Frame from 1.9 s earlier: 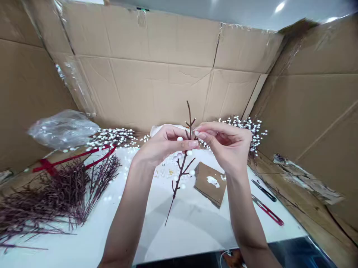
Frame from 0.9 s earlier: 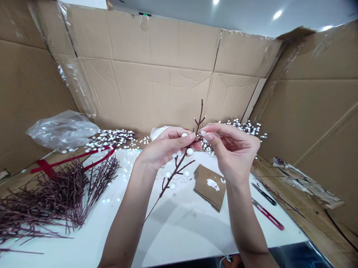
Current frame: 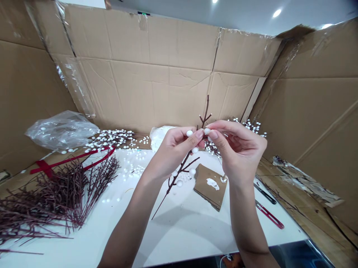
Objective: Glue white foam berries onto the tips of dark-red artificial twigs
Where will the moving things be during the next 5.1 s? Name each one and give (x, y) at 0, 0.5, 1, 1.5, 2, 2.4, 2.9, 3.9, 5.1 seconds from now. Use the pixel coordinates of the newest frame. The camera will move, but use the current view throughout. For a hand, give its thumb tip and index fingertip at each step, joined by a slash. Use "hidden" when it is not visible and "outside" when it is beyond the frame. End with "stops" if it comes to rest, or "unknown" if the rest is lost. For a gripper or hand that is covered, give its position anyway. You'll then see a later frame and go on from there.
dark-red twig with white berries: (186, 158) (187, 158) (187, 157) (190, 156) stops
left hand: (207, 131)/(201, 150) (207, 135)/(200, 150) (208, 134)/(200, 151) (209, 132)/(203, 150) (210, 133)/(203, 150) (210, 133)/(205, 150) (210, 132)/(205, 150) stops

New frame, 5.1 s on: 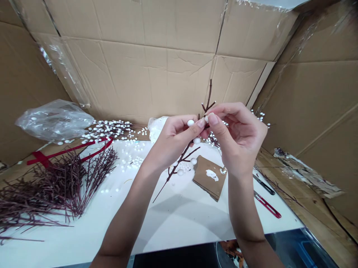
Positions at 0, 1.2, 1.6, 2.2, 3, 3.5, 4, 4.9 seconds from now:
right hand: (210, 118)/(209, 118) (210, 119)/(207, 117) (211, 118)/(207, 117) (209, 117)/(204, 117) (206, 117)/(202, 117) (206, 118)/(203, 120) (207, 117)/(201, 116) (207, 118)/(203, 120)

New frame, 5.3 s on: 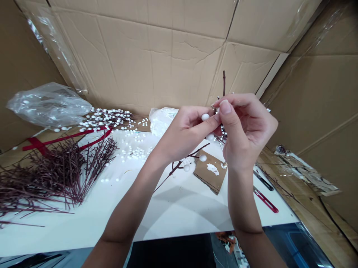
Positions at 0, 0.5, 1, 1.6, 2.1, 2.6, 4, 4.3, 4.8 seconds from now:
dark-red twig with white berries: (199, 139) (199, 141) (198, 141) (192, 143) (189, 144) (188, 137) (202, 142) (199, 144) (196, 143)
white foam berry: (218, 110) (218, 111) (219, 109) (224, 105) (239, 102) (299, 98) (242, 100) (233, 101) (224, 102)
left hand: (233, 114)/(215, 137) (237, 114)/(215, 139) (233, 115)/(215, 137) (225, 112)/(212, 134) (218, 108)/(209, 133) (210, 100)/(202, 125) (222, 108)/(216, 135) (219, 106)/(213, 132) (214, 105)/(212, 130)
right hand: (224, 108)/(214, 107) (225, 105)/(216, 109) (225, 104)/(218, 109) (230, 100)/(224, 102) (246, 97)/(240, 98) (311, 91)/(304, 100) (250, 100)/(252, 99) (241, 97)/(240, 99) (230, 100)/(232, 101)

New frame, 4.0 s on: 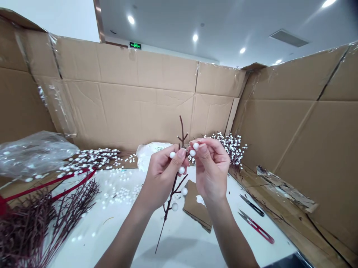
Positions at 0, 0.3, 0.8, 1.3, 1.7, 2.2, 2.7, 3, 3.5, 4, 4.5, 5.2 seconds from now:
dark-red twig with white berries: (176, 177) (174, 179) (172, 178) (172, 176) (171, 176) (172, 174) (174, 173) (174, 173) (173, 172) (172, 173) (173, 172) (169, 182)
white foam berry: (196, 146) (192, 146) (187, 146) (185, 147) stops
left hand: (186, 151)/(186, 170) (185, 149)/(185, 167) (182, 148)/(183, 166) (181, 147)/(181, 166) (181, 146)/(181, 165) (182, 146)/(183, 164) (181, 146)/(183, 164) (183, 146)/(183, 164) (181, 147)/(183, 162) (179, 148)/(181, 163) (181, 146)/(183, 163) (183, 146)/(179, 167)
right hand: (200, 145)/(201, 144) (196, 143)/(197, 144) (190, 146)/(192, 145) (188, 145)/(189, 145) (189, 147)/(191, 147) (189, 147)/(190, 145) (188, 145)/(189, 146) (188, 146)/(189, 145) stops

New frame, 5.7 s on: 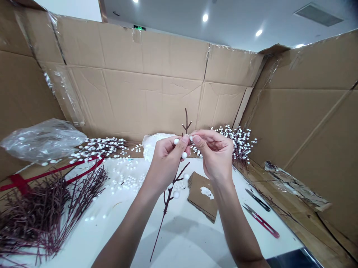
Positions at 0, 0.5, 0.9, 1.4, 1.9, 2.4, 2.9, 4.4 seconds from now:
dark-red twig with white berries: (176, 176) (173, 177) (173, 175) (177, 154) (177, 153) (177, 154) (176, 155) (51, 157)
left hand: (193, 136)/(186, 159) (189, 135)/(184, 155) (188, 133)/(184, 153) (188, 136)/(182, 154) (188, 138)/(182, 154) (191, 139)/(185, 155) (188, 136)/(183, 154) (45, 118)/(61, 144)
right hand: (192, 139)/(195, 136) (189, 139)/(190, 137) (188, 138)/(188, 137) (189, 142)/(190, 133) (189, 141)/(187, 140) (189, 138)/(188, 141) (213, 128)/(211, 129) (114, 142)/(117, 146)

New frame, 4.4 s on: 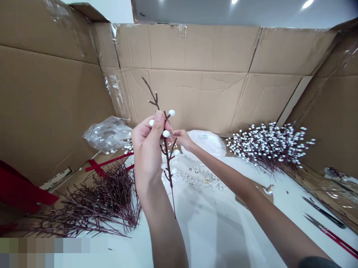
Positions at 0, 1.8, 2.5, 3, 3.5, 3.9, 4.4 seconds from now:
dark-red twig with white berries: (166, 145) (160, 144) (187, 133) (162, 141) (159, 144) (181, 131) (230, 137)
left hand: (164, 111)/(169, 134) (156, 113)/(162, 133) (186, 106)/(191, 125) (158, 113)/(162, 130) (155, 113)/(160, 129) (184, 110)/(182, 125) (240, 112)/(235, 130)
right hand: (166, 135)/(167, 138) (167, 140)/(169, 140) (193, 144)/(193, 143) unknown

